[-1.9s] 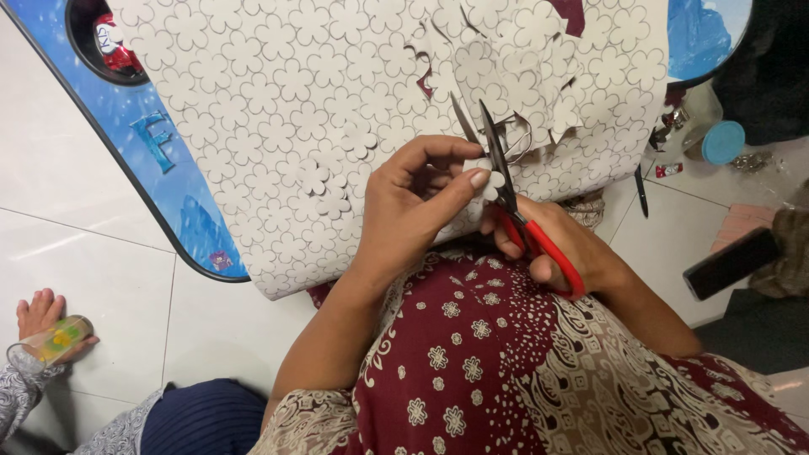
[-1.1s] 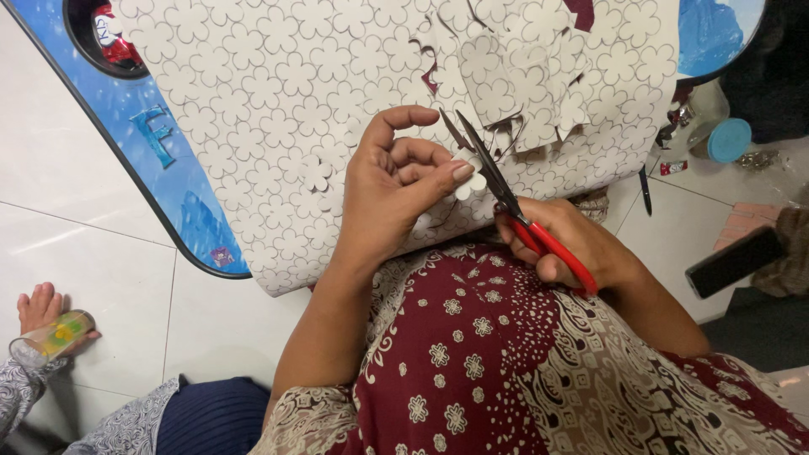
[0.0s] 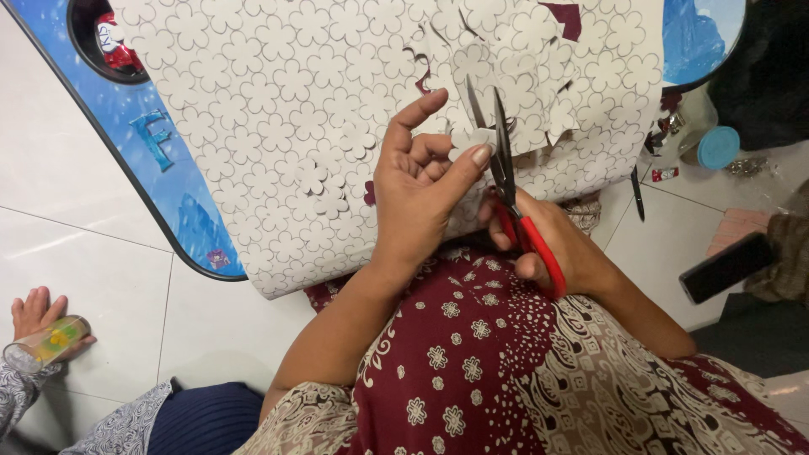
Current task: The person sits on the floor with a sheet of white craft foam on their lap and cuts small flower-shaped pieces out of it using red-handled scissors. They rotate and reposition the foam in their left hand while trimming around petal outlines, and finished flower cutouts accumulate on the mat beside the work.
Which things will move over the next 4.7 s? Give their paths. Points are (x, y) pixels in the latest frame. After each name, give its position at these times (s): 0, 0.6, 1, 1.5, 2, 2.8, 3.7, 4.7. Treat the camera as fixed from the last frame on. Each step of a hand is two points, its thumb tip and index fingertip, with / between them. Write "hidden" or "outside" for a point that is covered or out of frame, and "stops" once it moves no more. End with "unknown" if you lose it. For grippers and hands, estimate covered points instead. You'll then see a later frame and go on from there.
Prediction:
red-handled scissors: (509, 200) (529, 213) (540, 228) (540, 234) (541, 236) (562, 249) (572, 253) (579, 265)
white and maroon foam flower cutout: (473, 145) (495, 166) (505, 183) (501, 187) (498, 191) (545, 222) (560, 233) (565, 247)
left hand: (478, 151)/(443, 91) (501, 177)/(463, 118) (510, 194)/(472, 139) (504, 194)/(464, 141) (498, 192)/(463, 146) (544, 230)/(536, 219) (561, 241)/(552, 230) (565, 253)/(557, 230)
right hand: (533, 265)/(488, 216) (559, 273)/(515, 234) (571, 287)/(536, 254) (568, 293)/(544, 263) (568, 291)/(551, 264) (607, 303)/(538, 262) (604, 308)/(556, 268) (612, 313)/(560, 274)

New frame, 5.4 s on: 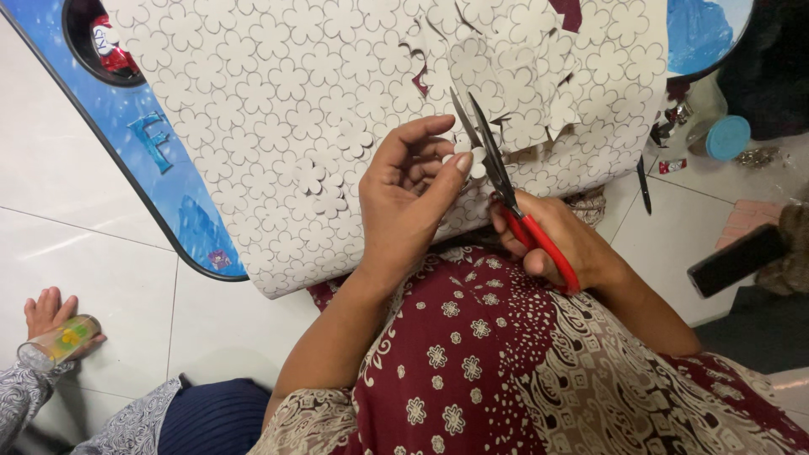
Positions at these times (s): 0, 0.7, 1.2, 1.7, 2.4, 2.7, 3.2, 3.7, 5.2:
red-handled scissors: (508, 200) (526, 199) (514, 203) (551, 212) (558, 213) (554, 217) (551, 223) stops
white and maroon foam flower cutout: (466, 163) (458, 157) (459, 150) (513, 175) (517, 177) (510, 179) (500, 182) (493, 185) (511, 189)
left hand: (465, 165)/(451, 128) (459, 160)/(436, 122) (460, 160)/(437, 117) (516, 187)/(504, 151) (523, 190)/(511, 159) (517, 193)/(503, 155) (504, 193)/(486, 173) (495, 194)/(477, 181) (515, 197)/(497, 157)
right hand: (542, 264)/(507, 232) (555, 257)/(518, 233) (540, 263)/(504, 230) (576, 277)/(530, 225) (580, 275)/(549, 236) (581, 278)/(552, 242) (576, 282)/(558, 250) (566, 285)/(563, 253) (573, 288)/(543, 251)

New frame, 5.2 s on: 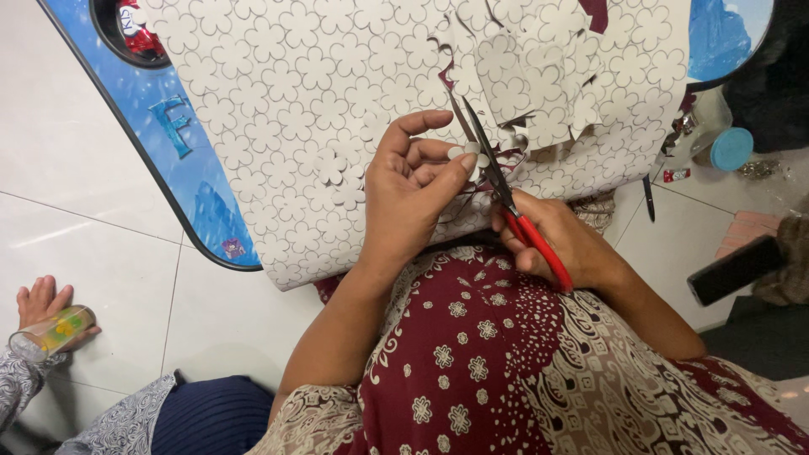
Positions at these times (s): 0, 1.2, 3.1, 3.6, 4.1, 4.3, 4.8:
red-handled scissors: (506, 200) (524, 188) (538, 183) (531, 187) (537, 189) (569, 184) (541, 156)
white and maroon foam flower cutout: (468, 158) (414, 146) (330, 140) stops
left hand: (465, 160)/(447, 117) (411, 148)/(385, 111) unknown
right hand: (525, 261)/(504, 229) (539, 237)/(512, 226) (552, 239)/(518, 218) (547, 243)/(515, 220) (552, 245)/(521, 220) (572, 241)/(544, 211) (499, 211)/(550, 176)

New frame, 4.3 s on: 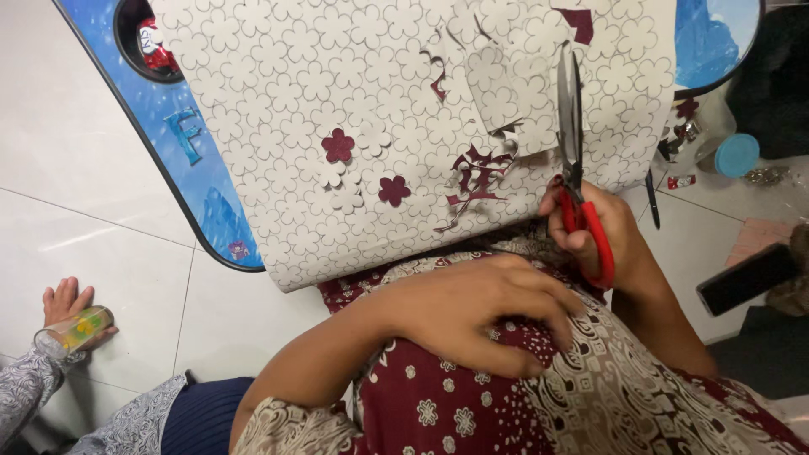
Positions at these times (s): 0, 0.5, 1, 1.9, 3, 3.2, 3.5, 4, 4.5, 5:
red-handled scissors: (573, 183) (545, 157) (547, 125) (593, 165) (547, 166) (556, 157) (557, 162) (536, 176) (514, 182) (513, 177)
white foam piece with flower outline: (493, 97) (493, 97) (493, 97) (493, 97) (493, 97) (493, 97) (468, 86) (424, 66) (451, 110) (448, 112)
maroon and white foam square: hidden hidden hidden hidden hidden hidden hidden (462, 42) (510, 87) (505, 90)
left hand: (550, 388)/(564, 352) (428, 207)/(394, 134) (375, 121)/(352, 93) (476, 232)/(468, 228) (454, 164)/(446, 163) (469, 154)/(451, 142) (471, 113)/(465, 54) (429, 89)/(420, 66) (465, 129)/(453, 97) (467, 131)/(454, 102)
right hand: (576, 238)/(550, 211) (505, 212)/(554, 177) (512, 167)/(562, 150) (552, 205)/(576, 184) (511, 209)/(551, 187) (521, 205)/(550, 178) (522, 210)/(548, 181) (549, 241)/(517, 201) (533, 249)/(489, 189) (535, 249)/(513, 217)

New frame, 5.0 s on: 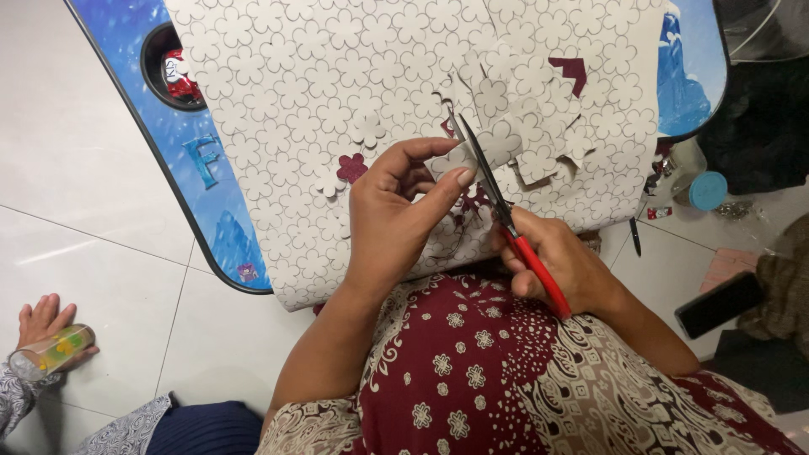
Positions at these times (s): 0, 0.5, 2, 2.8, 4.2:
white foam piece with flower outline: (453, 164) (444, 156) (471, 174) (460, 178) (498, 187)
maroon and white foam square: (499, 143) (449, 83) stops
left hand: (464, 174)/(453, 148) (453, 162)/(453, 135) (464, 189)/(456, 154) (451, 182)/(442, 147) (490, 198)/(484, 197)
right hand: (525, 283)/(502, 250) (516, 270)/(502, 251) (527, 295)/(500, 253) (523, 302)/(512, 264) (542, 286)/(487, 246)

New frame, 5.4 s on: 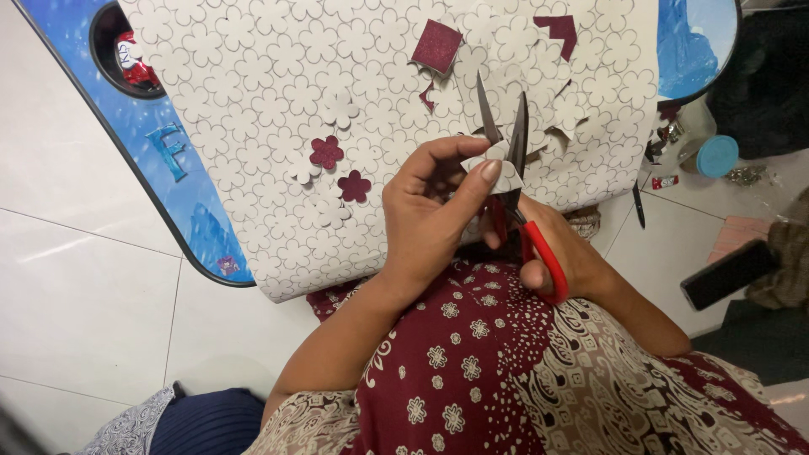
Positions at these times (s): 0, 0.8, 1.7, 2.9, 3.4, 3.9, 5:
red-handled scissors: (513, 206) (512, 208) (504, 210) (538, 144) (500, 193) (499, 189) (502, 196)
white foam piece with flower outline: (493, 168) (487, 180) (459, 176) (453, 138) (458, 130) (458, 130) (448, 137)
left hand: (487, 172)/(485, 149) (478, 177)/(464, 136) (446, 161)/(426, 119) (456, 151)/(455, 128) (456, 143)/(448, 117) (461, 143)/(453, 116) (457, 146)/(424, 96)
right hand: (543, 280)/(496, 228) (551, 274)/(491, 231) (540, 276)/(508, 249) (522, 197)/(504, 171) (517, 258)/(474, 201) (511, 254)/(477, 202) (514, 259)/(507, 227)

